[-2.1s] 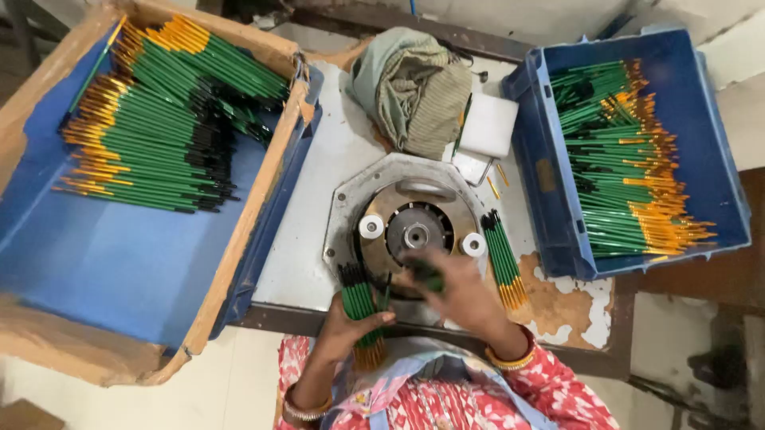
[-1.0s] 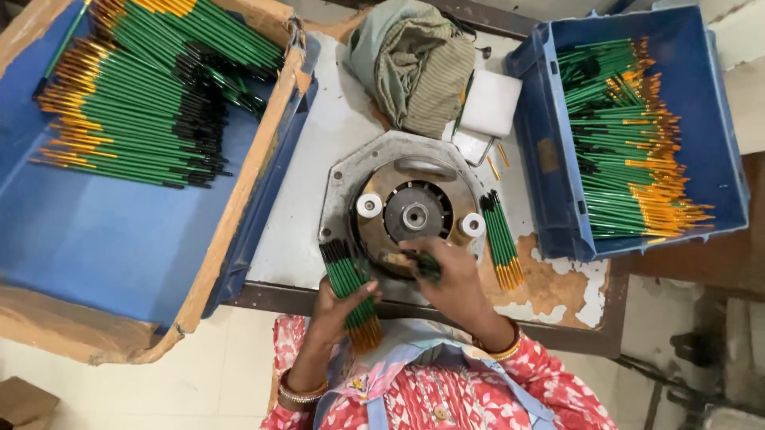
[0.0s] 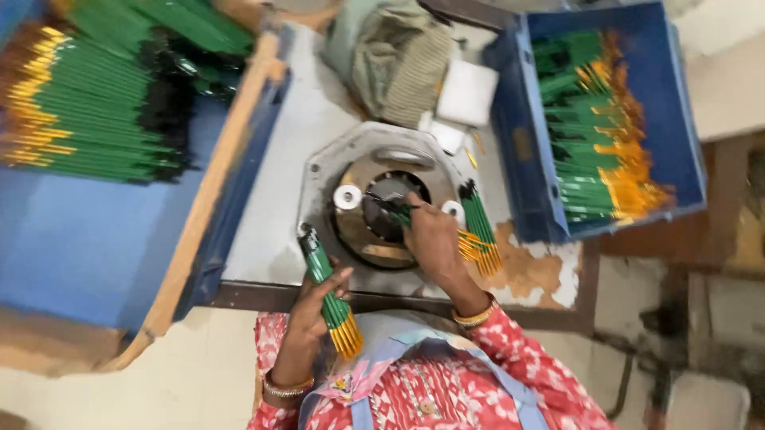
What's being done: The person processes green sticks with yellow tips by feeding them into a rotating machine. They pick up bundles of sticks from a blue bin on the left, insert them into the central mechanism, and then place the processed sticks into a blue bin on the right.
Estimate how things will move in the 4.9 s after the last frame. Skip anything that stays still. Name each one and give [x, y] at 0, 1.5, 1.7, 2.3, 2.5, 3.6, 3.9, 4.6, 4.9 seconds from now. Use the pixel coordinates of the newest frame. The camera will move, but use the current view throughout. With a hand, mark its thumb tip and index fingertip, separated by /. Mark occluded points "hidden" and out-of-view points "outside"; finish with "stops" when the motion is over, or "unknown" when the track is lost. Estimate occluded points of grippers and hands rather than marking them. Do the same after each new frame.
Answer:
small bunch of green brushes with yellow tips: [424, 227] [409, 208] [410, 204] [547, 161] [591, 134] hidden hidden hidden hidden
large bundle of green brushes with yellow tips: [96, 161] [81, 116] [82, 130] [38, 190] [33, 191] [356, 271] [351, 297] [328, 304] [330, 300]
small bunch of green brushes with yellow tips: hidden hidden hidden hidden hidden hidden hidden [453, 215] [408, 208]
left hand: [344, 275]/[335, 263] [87, 109]/[100, 58] [104, 126]/[111, 98] [111, 205]/[106, 161] [102, 204]/[98, 163] [370, 263]/[370, 239] [362, 286]/[357, 253] [331, 270]/[328, 258] [340, 283]/[334, 267]
right hand: [409, 225]/[411, 201] [390, 204]/[399, 187] [391, 201]/[399, 183] [526, 154]/[550, 163] [579, 136]/[585, 129] [318, 241]/[313, 217] [315, 259]/[312, 247] [483, 213]/[474, 211] [404, 212]/[407, 209]

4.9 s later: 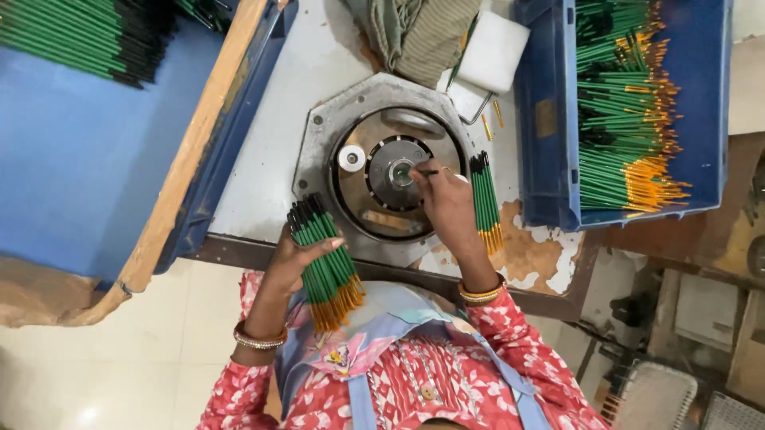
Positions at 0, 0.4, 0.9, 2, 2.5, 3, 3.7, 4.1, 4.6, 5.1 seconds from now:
small bunch of green brushes with yellow tips: [418, 173] [414, 170] [380, 234] [445, 152] [415, 175] [412, 179] [432, 214] [405, 177] [408, 180] [425, 218]
left hand: [337, 247]/[331, 229] [336, 244]/[330, 230] [357, 258]/[346, 228] [341, 251]/[333, 232] [343, 238]/[338, 225] [339, 248]/[331, 232] [349, 243]/[342, 225] [327, 247]/[324, 231] [343, 253]/[335, 235] [353, 245]/[346, 224]
right hand: [413, 177]/[417, 174] [412, 172]/[410, 166] [391, 224]/[394, 197] [423, 167]/[430, 162] [434, 191]/[431, 168] [416, 190]/[417, 166] [404, 230]/[408, 211] [415, 185]/[417, 168] [413, 191]/[412, 174] [409, 233]/[408, 217]

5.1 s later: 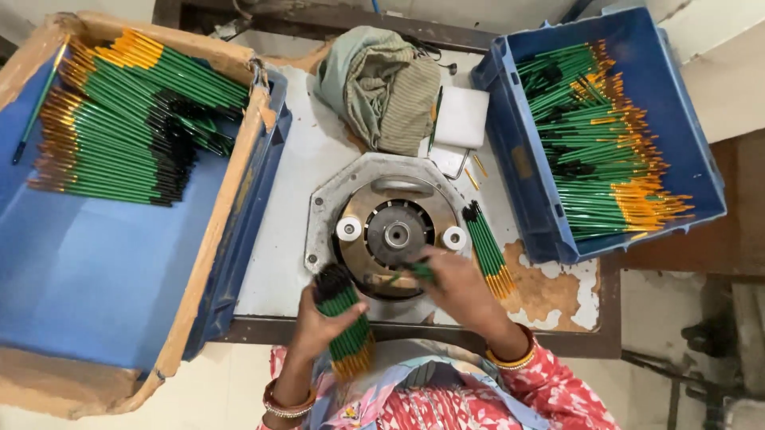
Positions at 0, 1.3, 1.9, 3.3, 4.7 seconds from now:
small bunch of green brushes with yellow tips: [418, 271] [404, 234] [413, 210] [376, 298] [382, 285]
left hand: [362, 305]/[354, 286] [332, 300]/[328, 290] [343, 307]/[337, 292] [370, 306]/[360, 274] [366, 309]/[355, 282]
right hand: [407, 288]/[403, 273] [417, 243]/[413, 220] [412, 237]/[412, 218] [389, 288]/[388, 271] [386, 296]/[382, 276]

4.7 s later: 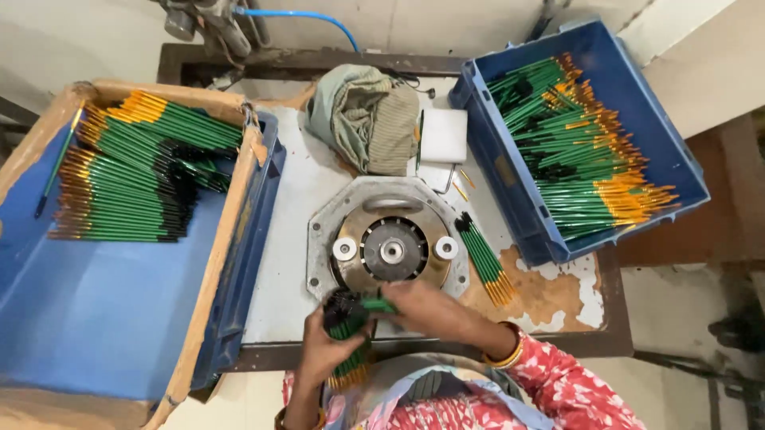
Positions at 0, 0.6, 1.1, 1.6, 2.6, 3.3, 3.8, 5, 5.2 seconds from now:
large bundle of green brushes with yellow tips: [345, 334] [338, 350] [342, 334] [339, 353] [339, 353] [350, 348] stops
small bunch of green brushes with yellow tips: [380, 305] [399, 257] [383, 294] [400, 258] [400, 261] [402, 264] [390, 312] [400, 257] [402, 256]
left hand: [367, 330]/[355, 305] [340, 327]/[333, 316] [360, 328]/[349, 307] [339, 327]/[335, 314] [336, 325]/[337, 313] [361, 326]/[347, 312] [373, 335]/[362, 315] [367, 328]/[355, 316] [367, 324]/[356, 315]
right hand: [385, 315]/[379, 295] [403, 264]/[394, 247] [385, 308]/[385, 287] [400, 264]/[394, 241] [406, 269]/[399, 244] [403, 268]/[399, 244] [386, 323]/[385, 301] [402, 268]/[396, 244] [402, 261]/[397, 236]

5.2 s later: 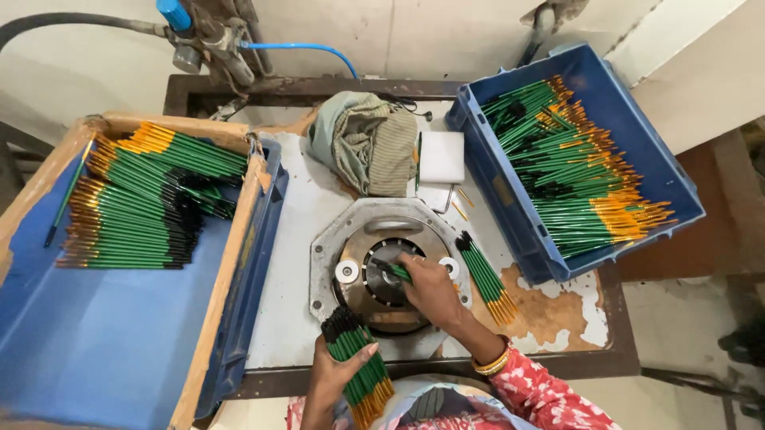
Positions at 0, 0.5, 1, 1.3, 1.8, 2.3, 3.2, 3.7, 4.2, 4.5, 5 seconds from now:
large bundle of green brushes with yellow tips: [356, 363] [346, 362] [345, 372] [345, 373] [337, 365] [336, 367] [344, 359] [351, 367] [342, 368] [349, 364] [360, 363]
small bunch of green brushes with yellow tips: [404, 274] [427, 296] [415, 278] [418, 279] [525, 231] hidden hidden hidden hidden hidden hidden
green brush with yellow tip: hidden hidden hidden hidden hidden hidden [427, 257] [403, 262] [399, 263] [395, 264] [419, 285]
left hand: [371, 343]/[360, 334] [362, 338]/[351, 323] [349, 344]/[341, 329] [350, 349]/[338, 337] [342, 341]/[334, 330] [345, 346]/[339, 337] [357, 337]/[348, 330] [356, 340]/[351, 335] [353, 356]/[337, 337] [360, 355]/[347, 337] [368, 346]/[356, 324]
right hand: [405, 279]/[399, 255] [407, 310]/[407, 296] [412, 278]/[405, 261] [416, 277]/[411, 259] [508, 233]/[514, 213] [539, 196]/[541, 187] [444, 253]/[439, 260] [395, 269]/[402, 263] [408, 269]/[401, 257] [401, 274]/[400, 264] [420, 283]/[412, 287]

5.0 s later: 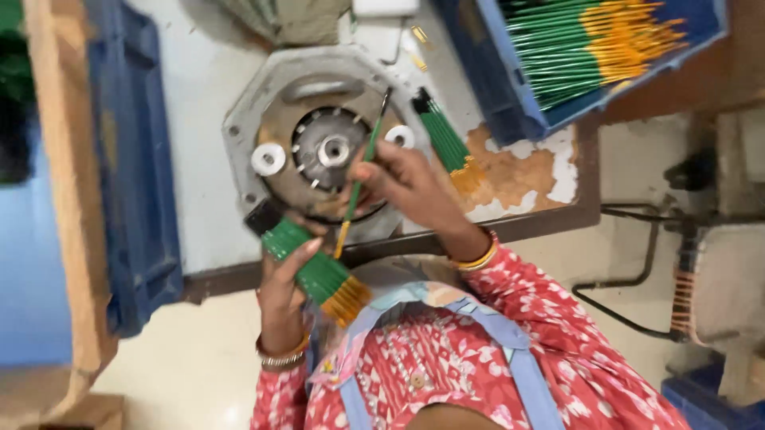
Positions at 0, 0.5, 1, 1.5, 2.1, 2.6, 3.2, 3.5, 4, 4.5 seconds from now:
large bundle of green brushes with yellow tips: [307, 263] [327, 266] [330, 266] [324, 277] [294, 272] [302, 272] [284, 247] [304, 256] [309, 248] [306, 244]
green brush with yellow tip: [363, 171] [358, 185] [353, 187] [329, 239] [360, 150] [359, 146] [378, 139] [343, 134] [334, 130] [321, 217]
left hand: [313, 245]/[297, 220] [344, 257]/[330, 226] [350, 260]/[328, 225] [340, 267]/[326, 239] [284, 246]/[286, 234] [312, 254]/[305, 248] [295, 221]/[292, 221] [304, 234]/[293, 217] [319, 230]/[310, 217] [330, 237]/[310, 209]
right hand: [363, 169]/[355, 173] [359, 179]/[347, 178] [356, 184]/[338, 182] [328, 249]/[328, 220] [367, 154]/[374, 150] [353, 156]/[348, 151] [392, 136]/[382, 132] [355, 143]/[350, 125] [346, 142]/[346, 130] [323, 234]/[328, 216]

